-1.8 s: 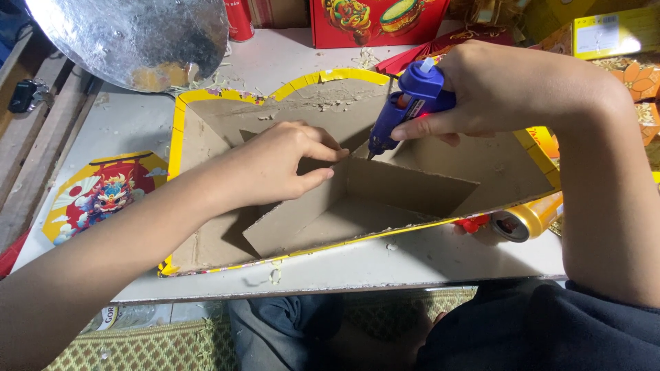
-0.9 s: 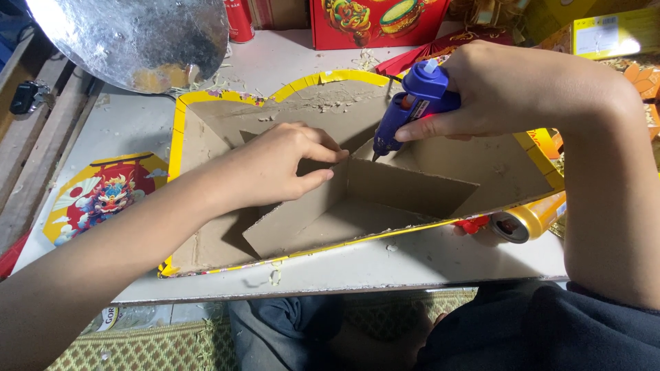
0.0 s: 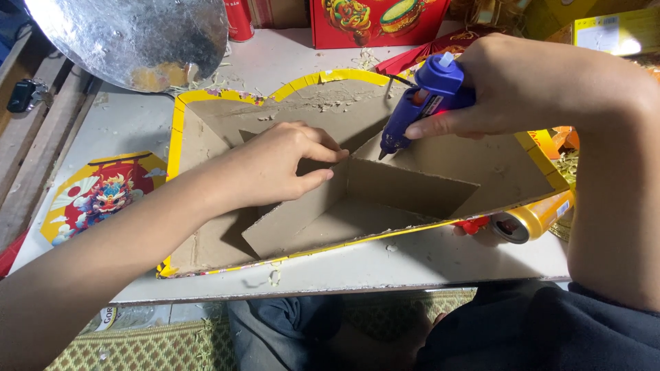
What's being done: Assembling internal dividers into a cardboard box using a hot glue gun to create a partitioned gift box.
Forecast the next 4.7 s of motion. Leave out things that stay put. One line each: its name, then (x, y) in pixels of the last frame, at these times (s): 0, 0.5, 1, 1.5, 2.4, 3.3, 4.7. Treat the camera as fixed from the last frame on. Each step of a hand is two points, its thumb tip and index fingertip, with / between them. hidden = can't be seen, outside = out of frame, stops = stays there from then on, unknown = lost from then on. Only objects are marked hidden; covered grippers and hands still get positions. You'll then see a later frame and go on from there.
blue hot glue gun: (425, 101) (420, 106) (415, 107) (407, 109) (422, 106) (424, 107) (428, 107)
right hand: (425, 136)/(481, 121) (419, 141)/(484, 125) (415, 142)/(471, 127) (407, 142)/(465, 123) (420, 142)/(488, 129) (421, 144)/(492, 127) (427, 146)/(490, 133)

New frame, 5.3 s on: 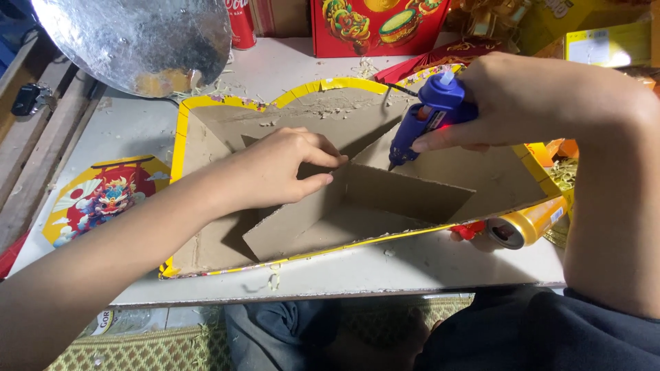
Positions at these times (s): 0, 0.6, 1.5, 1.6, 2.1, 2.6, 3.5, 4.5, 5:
blue hot glue gun: (430, 114) (429, 117) (434, 115) (434, 115) (437, 118) (435, 121) (461, 101) (484, 74) (439, 128)
yellow-rimmed cardboard box with dividers: (351, 178) (351, 178) (351, 178) (351, 178) (351, 178) (351, 178) (351, 178) (330, 166) (338, 172)
left hand: (324, 179)/(339, 167) (323, 179)/(339, 168) (325, 179)/(341, 166) (326, 179)/(342, 166) (326, 180)/(341, 167) (325, 181)/(340, 169) (326, 179)/(342, 161) (189, 121)/(172, 91) (296, 178)/(313, 162)
right hand: (430, 149)/(500, 140) (434, 154)/(487, 142) (432, 146)/(501, 137) (431, 148)/(498, 139) (436, 155)/(494, 141) (433, 161)/(500, 140) (459, 141)/(509, 149) (485, 124)/(533, 107) (434, 171)/(451, 154)

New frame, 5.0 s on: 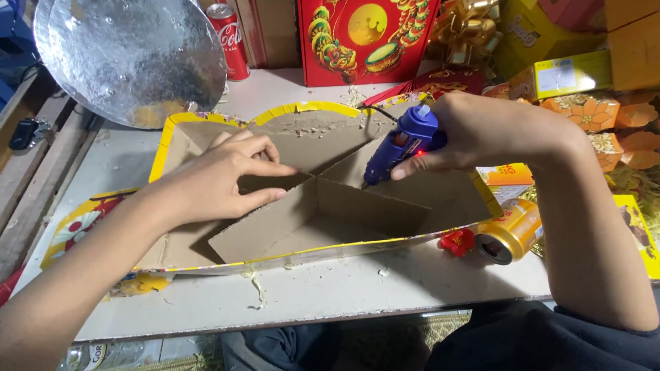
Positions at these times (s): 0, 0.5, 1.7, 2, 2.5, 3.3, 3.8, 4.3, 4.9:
left hand: (277, 195)/(294, 179) (277, 205)/(295, 190) (271, 204)/(292, 188) (272, 205)/(293, 188) (270, 203)/(285, 192) (268, 202)/(295, 188) stops
right hand: (404, 183)/(420, 167) (400, 180)/(414, 167) (403, 183)/(452, 170) (401, 185)/(429, 172) (410, 182)/(460, 166) (407, 188)/(434, 170) (406, 188)/(442, 174) stops

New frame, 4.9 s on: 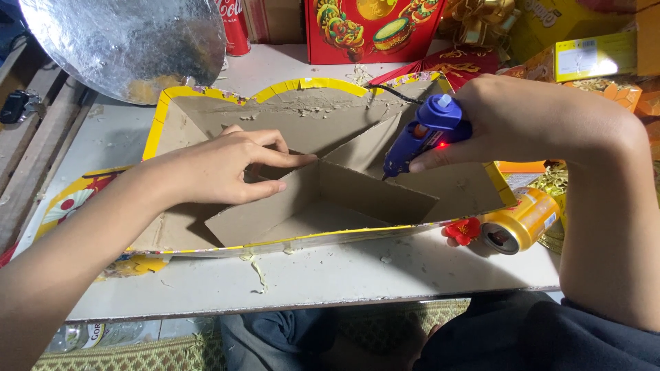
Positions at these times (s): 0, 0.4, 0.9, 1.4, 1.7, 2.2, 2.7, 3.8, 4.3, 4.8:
blue hot glue gun: (427, 132) (435, 132) (433, 134) (435, 138) (445, 133) (438, 136) (438, 136) (437, 137) (446, 134) (443, 138)
left hand: (277, 184)/(303, 170) (275, 184)/(305, 170) (277, 185)/(305, 169) (275, 186)/(302, 173) (275, 186)/(302, 173) (274, 190)/(292, 176) (276, 189)/(300, 172) (274, 190)/(289, 176) (272, 191)/(287, 177) (272, 191)/(294, 174)
right hand: (424, 172)/(462, 159) (436, 173)/(470, 157) (432, 174)/(471, 158) (436, 176)/(476, 161) (448, 173)/(474, 162) (439, 176)/(473, 163) (440, 177)/(468, 162) (441, 176)/(473, 162) (448, 174)/(482, 161) (444, 177)/(479, 164)

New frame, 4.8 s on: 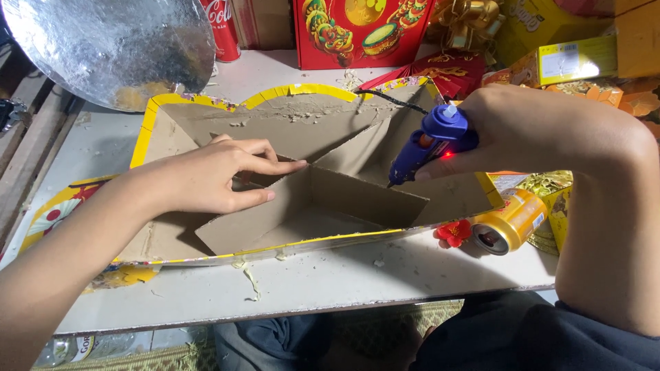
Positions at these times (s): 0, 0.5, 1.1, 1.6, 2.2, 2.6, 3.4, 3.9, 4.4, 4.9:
blue hot glue gun: (433, 141) (433, 141) (441, 140) (439, 141) (445, 139) (440, 141) (451, 138) (446, 141) (448, 140) (451, 139)
left hand: (265, 196)/(287, 179) (265, 196)/(293, 177) (263, 196)/(296, 175) (265, 196)/(294, 176) (264, 196)/(289, 179) (264, 195)/(295, 174) stops
right hand: (435, 180)/(469, 167) (438, 177)/(467, 165) (446, 176)/(484, 164) (443, 178)/(481, 164) (453, 175)/(496, 160) (445, 178)/(481, 164) (459, 170)/(492, 150) (451, 174)/(489, 162) (452, 175)/(494, 160) (458, 175)/(497, 155)

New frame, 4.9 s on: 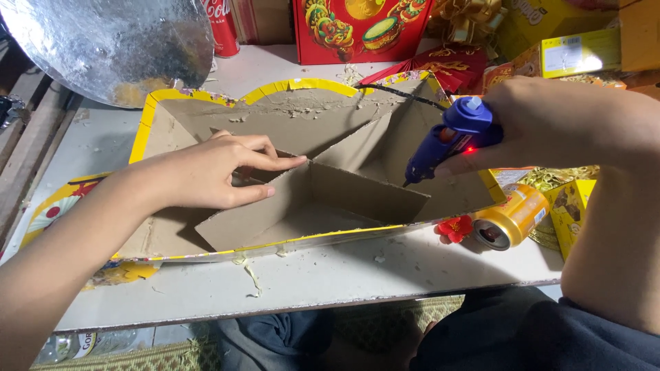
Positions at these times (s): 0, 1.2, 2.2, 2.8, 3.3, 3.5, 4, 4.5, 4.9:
right hand: (461, 172)/(500, 152) (464, 174)/(497, 155) (464, 175)/(502, 154) (471, 169)/(503, 151) (462, 175)/(501, 156) (460, 180)/(492, 162) (468, 173)/(504, 160) (465, 174)/(500, 154) (468, 173)/(513, 148)

